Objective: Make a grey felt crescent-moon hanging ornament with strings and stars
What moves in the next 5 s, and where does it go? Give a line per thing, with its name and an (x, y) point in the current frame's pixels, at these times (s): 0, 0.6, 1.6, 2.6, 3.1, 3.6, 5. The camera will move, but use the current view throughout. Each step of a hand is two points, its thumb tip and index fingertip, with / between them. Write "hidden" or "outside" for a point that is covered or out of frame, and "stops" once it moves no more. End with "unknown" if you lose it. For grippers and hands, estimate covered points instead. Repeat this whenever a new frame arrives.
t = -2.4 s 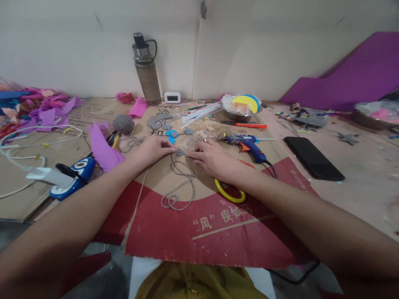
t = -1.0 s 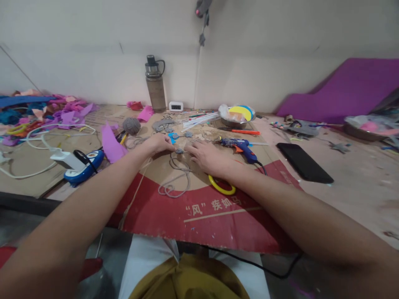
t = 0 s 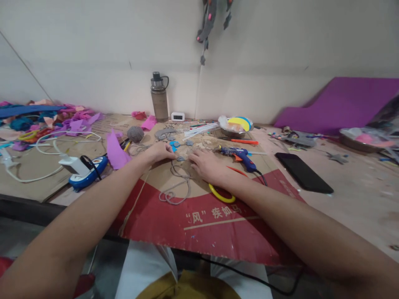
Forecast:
grey string with small felt disc and star: (181, 159) (179, 159) (182, 149) (176, 142) (179, 142) stops
left hand: (177, 158)/(172, 157) (172, 160)/(174, 155) (176, 150)/(175, 148) (175, 140)/(166, 140) (176, 141)/(170, 148) (177, 141)/(170, 150) (178, 143)/(171, 154)
right hand: (193, 164)/(190, 163) (190, 162)/(189, 157) (194, 158)/(188, 159) (182, 147)/(183, 154) (184, 153)/(183, 156) (181, 156)/(181, 157) (180, 160)/(181, 159)

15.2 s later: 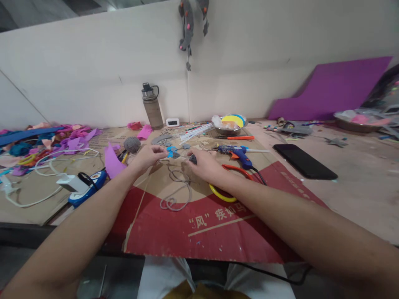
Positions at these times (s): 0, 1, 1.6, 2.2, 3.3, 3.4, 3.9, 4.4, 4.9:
grey string with small felt disc and star: (176, 155) (180, 153) (185, 156) (180, 152) (176, 152) (177, 152) (177, 155) (179, 155) (180, 158)
left hand: (169, 154)/(166, 156) (177, 153)/(178, 154) (185, 160)/(184, 156) (176, 152)/(176, 152) (172, 154)/(173, 147) (172, 154)/(174, 145) (172, 154)/(173, 145) (173, 156)/(174, 149) (174, 160)/(176, 157)
right hand: (188, 161)/(187, 157) (188, 154)/(187, 155) (185, 152)/(184, 151) (185, 157)/(184, 153) (182, 161)/(183, 157) stops

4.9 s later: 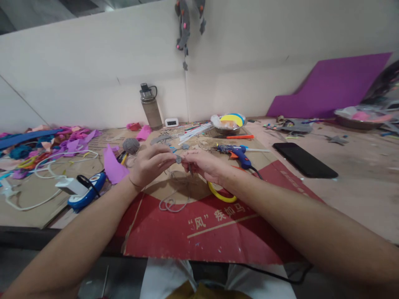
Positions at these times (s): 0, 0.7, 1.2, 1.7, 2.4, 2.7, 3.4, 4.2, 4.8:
grey string with small felt disc and star: (178, 159) (178, 155) (175, 150) (173, 155) (167, 154) (168, 155) (160, 146) (164, 153) (165, 149)
blue hot glue gun: (238, 152) (238, 152) (238, 152) (238, 152) (234, 150) (248, 132) (212, 138) (206, 150) (206, 148)
left hand: (172, 161)/(174, 158) (171, 150)/(168, 149) (168, 149)/(165, 148) (163, 148)/(166, 149) (163, 152)/(160, 150) (164, 151)/(162, 149) (158, 144)/(153, 143) (160, 150)/(159, 154) (163, 146)/(163, 152)
right hand: (182, 162)/(186, 163) (178, 157)/(180, 159) (179, 146)/(179, 151) (180, 145)/(179, 156) (228, 156)/(238, 159) (240, 148)/(242, 148) (209, 152)/(209, 149) (204, 161)/(202, 159) (204, 158)/(204, 160)

